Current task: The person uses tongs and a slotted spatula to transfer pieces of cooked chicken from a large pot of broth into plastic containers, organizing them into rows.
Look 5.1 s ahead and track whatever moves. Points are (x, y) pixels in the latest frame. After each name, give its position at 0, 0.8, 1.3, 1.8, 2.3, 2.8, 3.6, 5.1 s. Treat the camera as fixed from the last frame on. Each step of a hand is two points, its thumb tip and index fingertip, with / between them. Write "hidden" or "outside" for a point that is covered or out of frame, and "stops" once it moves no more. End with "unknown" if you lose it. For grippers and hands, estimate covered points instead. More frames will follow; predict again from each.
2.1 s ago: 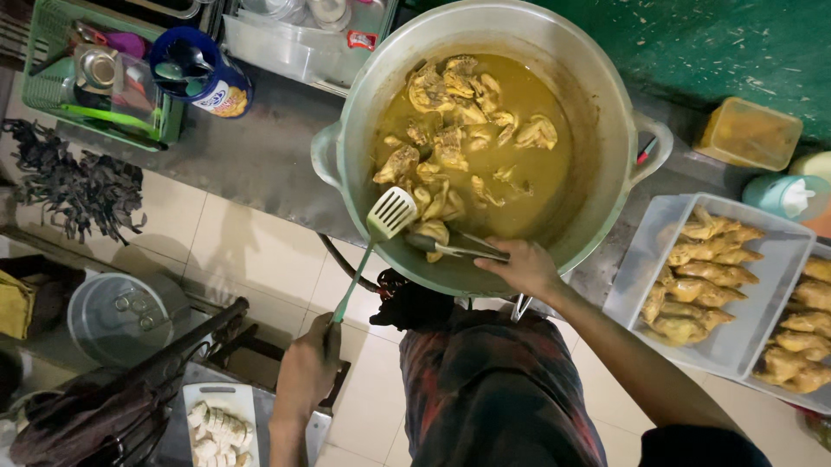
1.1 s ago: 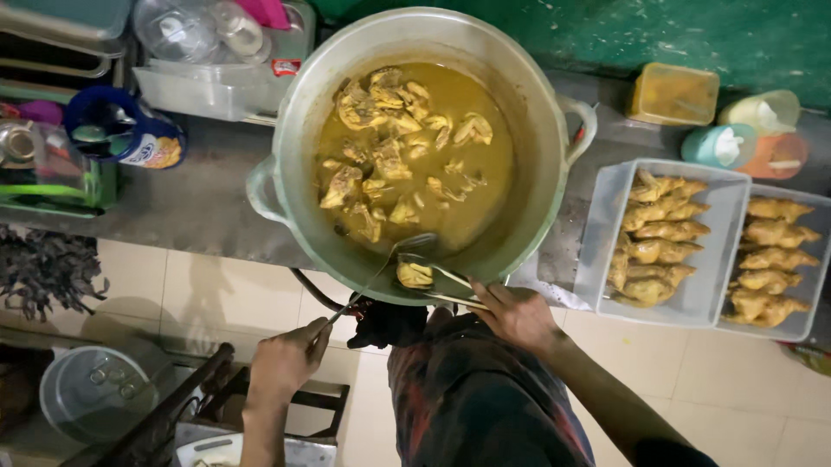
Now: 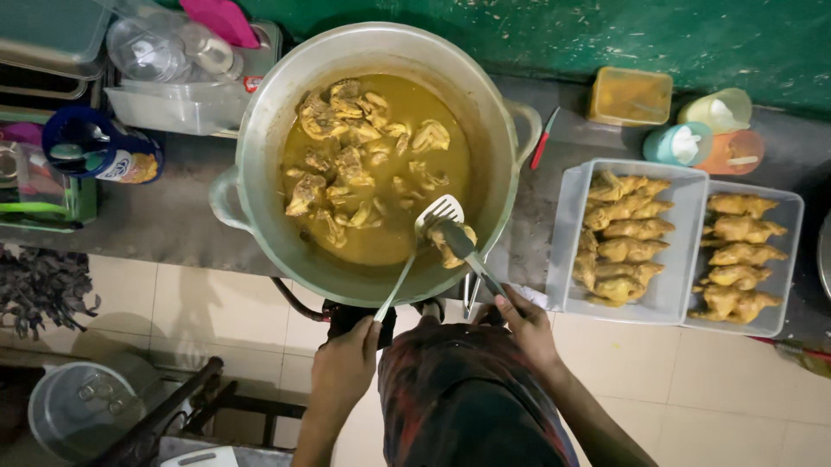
slotted spatula with green handle: (414, 254) (487, 236) (607, 274) (591, 297) (602, 271) (574, 273) (570, 280) (587, 284)
short tongs with dark tips: (478, 265) (532, 265) (642, 303) (640, 307) (662, 319) (635, 304) (621, 292) (617, 297)
cooked chicken piece: (451, 243) (520, 239) (642, 275) (623, 284) (625, 280) (617, 286) (598, 283) (591, 289)
left hand: (376, 331)/(372, 322) (457, 325)/(451, 316) (574, 335)/(566, 326) (564, 348)/(561, 339) (576, 339)/(567, 332) (557, 347)/(544, 340) (550, 355)/(540, 344) (553, 345)/(541, 341)
right hand: (497, 298)/(497, 285) (553, 298)/(550, 285) (653, 328)/(653, 320) (654, 335)/(662, 321) (680, 346)/(690, 327) (655, 315)/(645, 299) (634, 288)/(635, 303) (639, 302)/(650, 319)

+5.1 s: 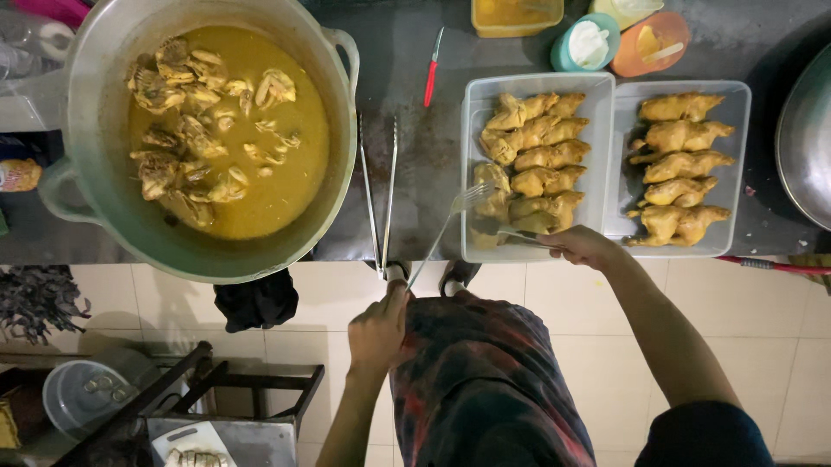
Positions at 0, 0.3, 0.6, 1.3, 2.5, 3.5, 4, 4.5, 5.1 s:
slotted spatula with green handle: (445, 226) (454, 222) (441, 225) (412, 212) (429, 223) (425, 250) (428, 247) (424, 249) (423, 253)
short tongs with dark tips: (517, 235) (525, 231) (508, 221) (488, 226) (560, 290) (547, 196) (542, 185) (546, 180) (533, 237)
cooked chicken piece: (486, 230) (499, 232) (493, 213) (488, 216) (490, 223) stops
left hand: (406, 298)/(400, 294) (411, 298)/(406, 292) (405, 298)/(403, 292) (385, 295)/(382, 289) (431, 292)/(439, 293) (456, 315)/(466, 309) (459, 313)/(468, 306) (455, 313)/(466, 306) (456, 320)/(462, 310)
right hand: (539, 237)/(554, 254) (548, 227)/(566, 236) (515, 214)/(528, 201) (506, 220)/(515, 215) (562, 326)/(578, 312) (560, 215)/(570, 204) (556, 206)/(567, 206) (558, 202)/(571, 195) (542, 248)/(550, 233)

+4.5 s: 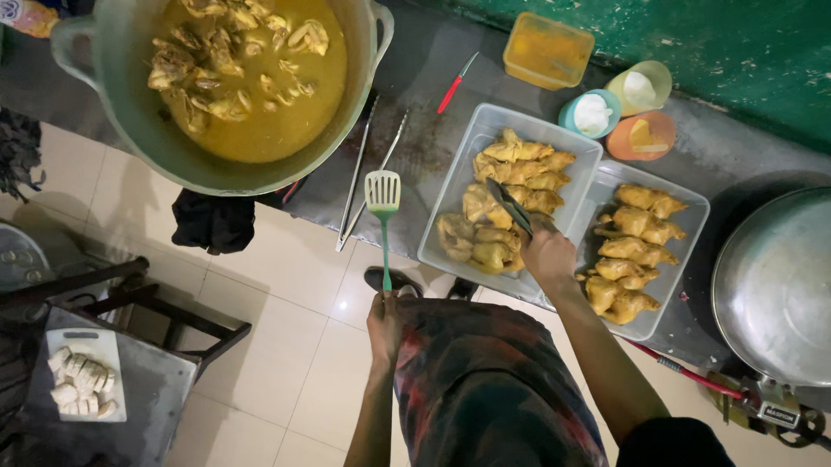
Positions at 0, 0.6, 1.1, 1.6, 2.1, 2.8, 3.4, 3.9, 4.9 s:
slotted spatula with green handle: (384, 226) (382, 229) (381, 232) (381, 232) (381, 234) (380, 235) (389, 225) (397, 220) (406, 199)
short tongs with dark tips: (514, 211) (485, 255) (491, 245) (484, 248) (480, 225) (492, 233) (475, 232) (481, 230) (491, 232)
cooked chicken piece: (454, 236) (454, 234) (453, 233) (453, 231) (454, 222) (454, 221) (454, 218) (454, 215) (453, 225)
left hand: (389, 292)/(402, 292) (387, 298)/(396, 294) (385, 301)/(394, 297) (385, 300)/(395, 297) (384, 302)/(392, 298) (382, 302)/(390, 298) (388, 283)/(391, 283) (396, 281)/(390, 277) (421, 238)/(420, 233)
right hand: (518, 233)/(531, 233) (488, 267)/(500, 258) (499, 260)/(507, 253) (484, 267)/(495, 265) (484, 247)/(499, 249) (493, 249)/(504, 242) (472, 250)/(486, 245) (490, 241)/(493, 223) (501, 250)/(504, 229)

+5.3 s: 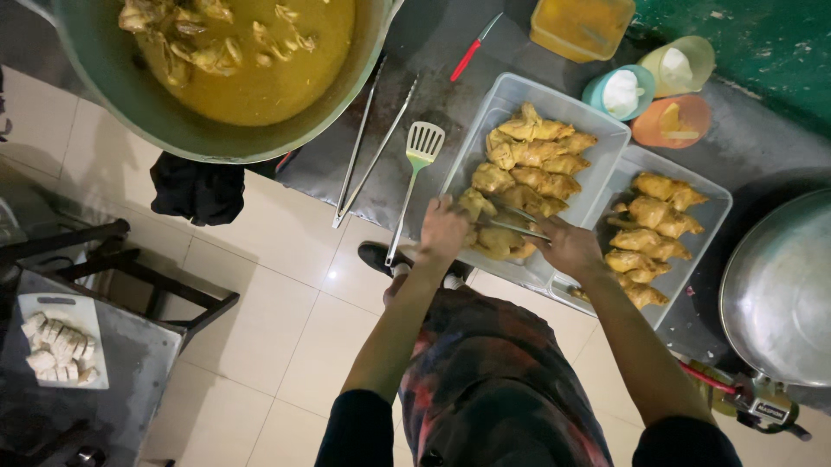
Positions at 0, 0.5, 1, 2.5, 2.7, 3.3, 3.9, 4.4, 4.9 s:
short tongs with dark tips: (517, 224) (534, 221) (485, 197) (513, 208) (501, 212) (501, 216) (506, 218) (501, 219) (510, 215)
cooked chicken piece: (474, 206) (461, 197) (462, 204) (472, 213) (470, 216) (462, 225) (470, 222) stops
left hand: (469, 208)/(469, 198) (461, 216)/(467, 202) (427, 206)/(430, 199) (464, 207)/(468, 214) (462, 215)/(460, 218) (449, 235)/(436, 247) (437, 228)/(439, 232) (468, 233)/(458, 237) (471, 223)/(465, 212)
right hand: (529, 239)/(534, 218) (549, 245)/(556, 225) (500, 215)/(499, 206) (515, 217)/(522, 219) (515, 223)/(521, 220) (516, 235)/(523, 216) (527, 240)/(527, 220) (519, 233)/(522, 225) (531, 231)/(530, 222)

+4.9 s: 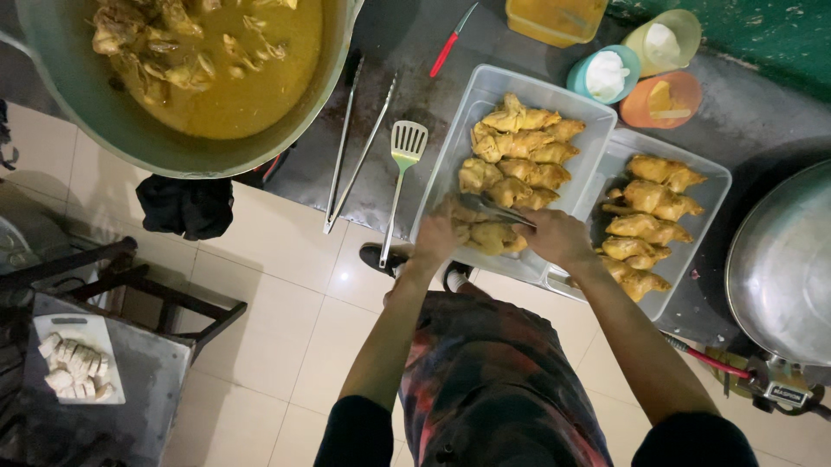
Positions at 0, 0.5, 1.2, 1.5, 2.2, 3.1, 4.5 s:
short tongs with dark tips: (497, 211) (500, 215) (486, 212) (484, 203) (513, 187) (319, 33) outside
left hand: (458, 223)/(453, 212) (467, 233)/(457, 228) (342, 278)/(346, 267) (336, 302)/(341, 297) (318, 345)/(339, 368) (174, 285)/(194, 292) (59, 232)/(96, 232)
right hand: (520, 227)/(518, 218) (497, 217)/(500, 217) (499, 228)/(508, 220) (487, 220)/(492, 215) (526, 223)/(528, 233) (338, 77)/(360, 53) outside

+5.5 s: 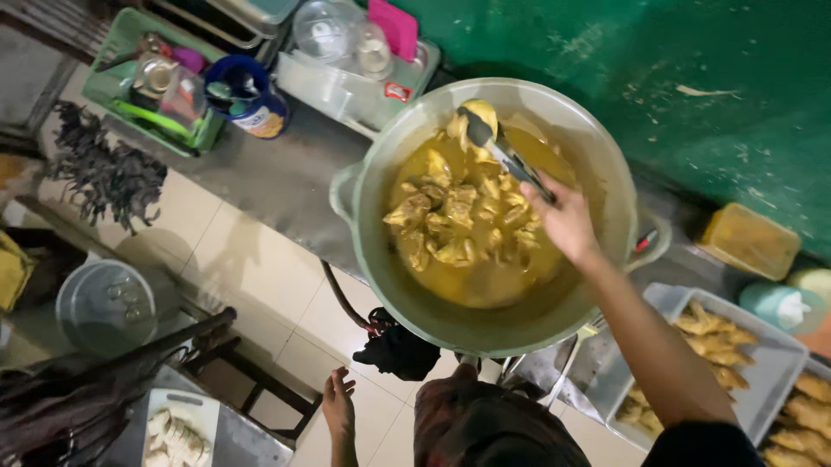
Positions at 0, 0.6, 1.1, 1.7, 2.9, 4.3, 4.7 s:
short tongs with dark tips: (509, 158) (620, 312) (626, 321) (619, 319) (619, 331) (625, 330) (728, 378)
cooked chicken piece: (475, 126) (643, 272) (660, 293) (647, 304) (645, 320) (658, 316) (784, 350)
left hand: (333, 373)/(346, 369) (366, 383)/(373, 386) (366, 376)/(370, 376) (387, 408)/(394, 402) (489, 390)/(490, 394) (479, 393)/(481, 400) (483, 399)/(486, 407)
right hand: (525, 187)/(531, 175) (620, 347)/(630, 335) (623, 354)/(642, 338) (626, 354)/(639, 332) (622, 363)/(640, 344) (630, 364)/(643, 344) (729, 415)/(725, 391)

